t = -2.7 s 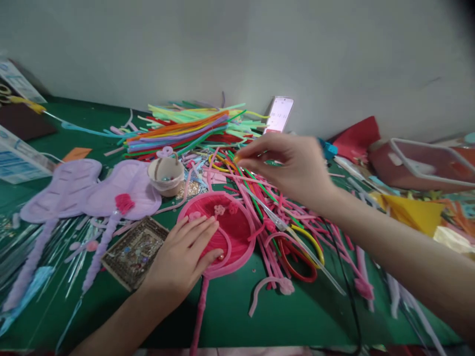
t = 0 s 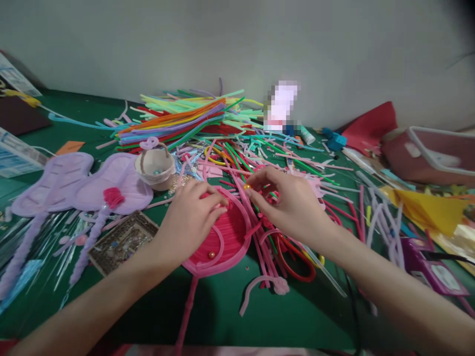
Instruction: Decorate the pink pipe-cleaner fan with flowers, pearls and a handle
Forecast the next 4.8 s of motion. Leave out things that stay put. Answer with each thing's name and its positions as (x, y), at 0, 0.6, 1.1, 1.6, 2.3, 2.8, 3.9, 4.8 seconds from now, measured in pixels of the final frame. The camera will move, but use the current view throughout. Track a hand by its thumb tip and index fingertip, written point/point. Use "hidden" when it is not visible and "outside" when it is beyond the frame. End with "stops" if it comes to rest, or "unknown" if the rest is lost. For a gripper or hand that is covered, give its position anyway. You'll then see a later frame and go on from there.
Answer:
yellow-gold pearl bead: (246, 187) (270, 210) (266, 213) (268, 209) (268, 213) (259, 222) (206, 195) (206, 195)
left hand: (224, 205)/(224, 206) (224, 180)/(222, 188) (230, 199)/(224, 204) (224, 176)/(220, 186) (223, 168)/(225, 178) unknown
right hand: (252, 190)/(248, 187) (276, 214)/(273, 212) (271, 215)/(267, 215) (274, 213)/(264, 209) (273, 216)/(262, 214) (257, 222)/(258, 226) (239, 181)/(232, 176) unknown

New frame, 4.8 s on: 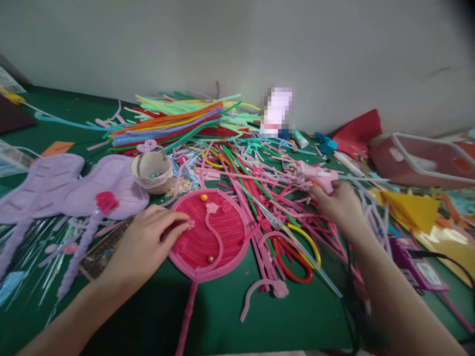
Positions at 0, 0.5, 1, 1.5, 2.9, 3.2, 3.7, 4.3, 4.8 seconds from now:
pink hot glue gun: hidden (271, 192) (245, 198) (246, 200) (240, 201) stops
left hand: (189, 225)/(188, 224) (186, 222)/(186, 219) (189, 256)/(181, 244) (193, 257)/(193, 241) (195, 252)/(203, 237) (216, 289)/(215, 233) (216, 293)/(214, 233) (215, 290)/(214, 234) (215, 289)/(214, 233)

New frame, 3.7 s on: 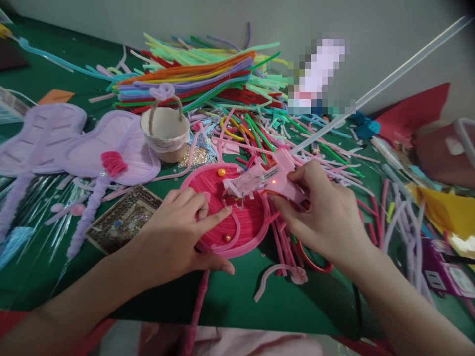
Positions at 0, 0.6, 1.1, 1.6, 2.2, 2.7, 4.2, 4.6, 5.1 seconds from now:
pink hot glue gun: (269, 177) (270, 180) (273, 179) (290, 168) (286, 173) (273, 176) (277, 180) (305, 167) (318, 163)
small light pink flower: (204, 197) (204, 197) (204, 197) (204, 197) (215, 189) (217, 195) (215, 195) (222, 189) (226, 197)
left hand: (232, 273)/(231, 210) (232, 270)/(231, 211) (232, 269)/(230, 211) (190, 195)/(190, 188) (217, 188)/(208, 184) (222, 191)/(212, 192) (220, 193)/(212, 194) (214, 198)/(224, 190) (215, 206)/(229, 201)
right hand: (277, 196)/(291, 189) (282, 196)/(294, 192) (285, 196)/(298, 192) (278, 187)/(317, 180) (282, 191)/(311, 186) (273, 193)/(298, 189) (281, 199)/(299, 194) (291, 183)/(306, 187) (309, 176)/(310, 183)

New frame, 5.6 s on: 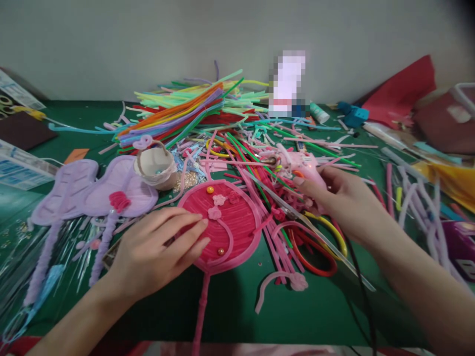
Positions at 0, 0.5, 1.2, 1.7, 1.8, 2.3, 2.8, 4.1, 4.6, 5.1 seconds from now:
pink hot glue gun: (299, 166) (303, 167) (307, 173) stops
yellow-gold pearl bead: (210, 190) (210, 190) (207, 208) (214, 214) (214, 214) (214, 216) (215, 216) (215, 190) (213, 214) (203, 191)
left hand: (198, 233)/(206, 225) (148, 200)/(141, 201) (215, 270)/(215, 250) (216, 266)/(215, 252) (216, 265)/(215, 251) (215, 265)/(214, 251) (213, 264)/(214, 251) (210, 265)/(213, 250) (209, 265)/(213, 251) (189, 245)/(184, 223)
right hand: (291, 179)/(306, 189) (293, 173)/(305, 179) (208, 205)/(206, 210) (217, 213)/(212, 216) (217, 213)/(211, 217) (220, 211)/(212, 220) (221, 211)/(211, 219) (211, 198)/(210, 200) (219, 212)/(212, 218) (212, 188)/(202, 184)

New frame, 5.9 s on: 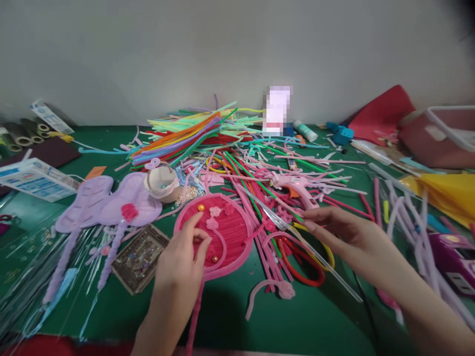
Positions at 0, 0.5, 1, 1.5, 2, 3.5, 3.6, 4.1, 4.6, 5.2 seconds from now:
pink hot glue gun: (295, 185) (295, 185) (295, 185) (295, 185) (295, 185) (283, 185) (276, 189) (260, 202) (251, 211) (254, 213)
small dark pink flower: (195, 248) (201, 249) (205, 246) (208, 242) hidden (218, 238) (218, 238) (211, 242) (203, 246) (195, 248)
left hand: (199, 238)/(198, 216) (206, 253)/(208, 234) (213, 235)/(215, 236) (216, 238)/(218, 241) (236, 268)/(228, 240) (210, 250)/(212, 251) (215, 248)/(217, 248) (212, 241)/(212, 243) (205, 240)/(206, 249) (201, 239)/(200, 247)
right hand: (305, 224)/(301, 220) (307, 235)/(304, 231) (302, 244)/(298, 237) (302, 246)/(297, 240) (307, 204)/(314, 206) (278, 203)/(304, 194) (272, 206)/(296, 198) (264, 216)/(279, 207) (262, 222)/(267, 214) (268, 224)/(270, 218)

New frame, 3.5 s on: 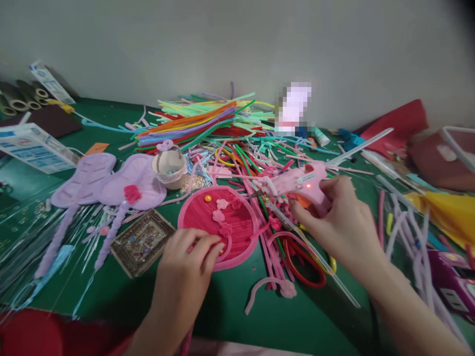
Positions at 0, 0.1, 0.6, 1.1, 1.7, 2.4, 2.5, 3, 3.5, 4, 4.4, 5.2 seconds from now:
pink hot glue gun: (298, 184) (291, 188) (271, 199) (261, 207) (264, 209) (264, 210) (270, 204) (280, 198) (281, 192) (282, 192) (306, 183) (325, 182)
small dark pink flower: (225, 230) (225, 230) (217, 233) (209, 236) (201, 237) (205, 238) (208, 238) hidden hidden hidden (231, 231) (231, 231)
left hand: (216, 241)/(217, 242) (222, 239)/(223, 240) (219, 232)/(218, 235) (212, 230)/(211, 239) (208, 229)/(206, 237) (211, 230)/(211, 235) (213, 230)/(214, 234) (224, 238)/(228, 239) (234, 255)/(236, 237) (244, 267)/(237, 236) (236, 249)/(244, 248) (231, 222)/(236, 218)
right hand: (292, 202)/(321, 195) (285, 204)/(312, 198) (276, 213)/(292, 206) (273, 219)/(279, 212) (279, 222)/(282, 216) (281, 224)/(285, 218) (283, 221)/(292, 214) (280, 213)/(301, 207) (279, 206)/(298, 202) (279, 207)/(300, 204) (296, 197)/(320, 198) (310, 193)/(328, 194)

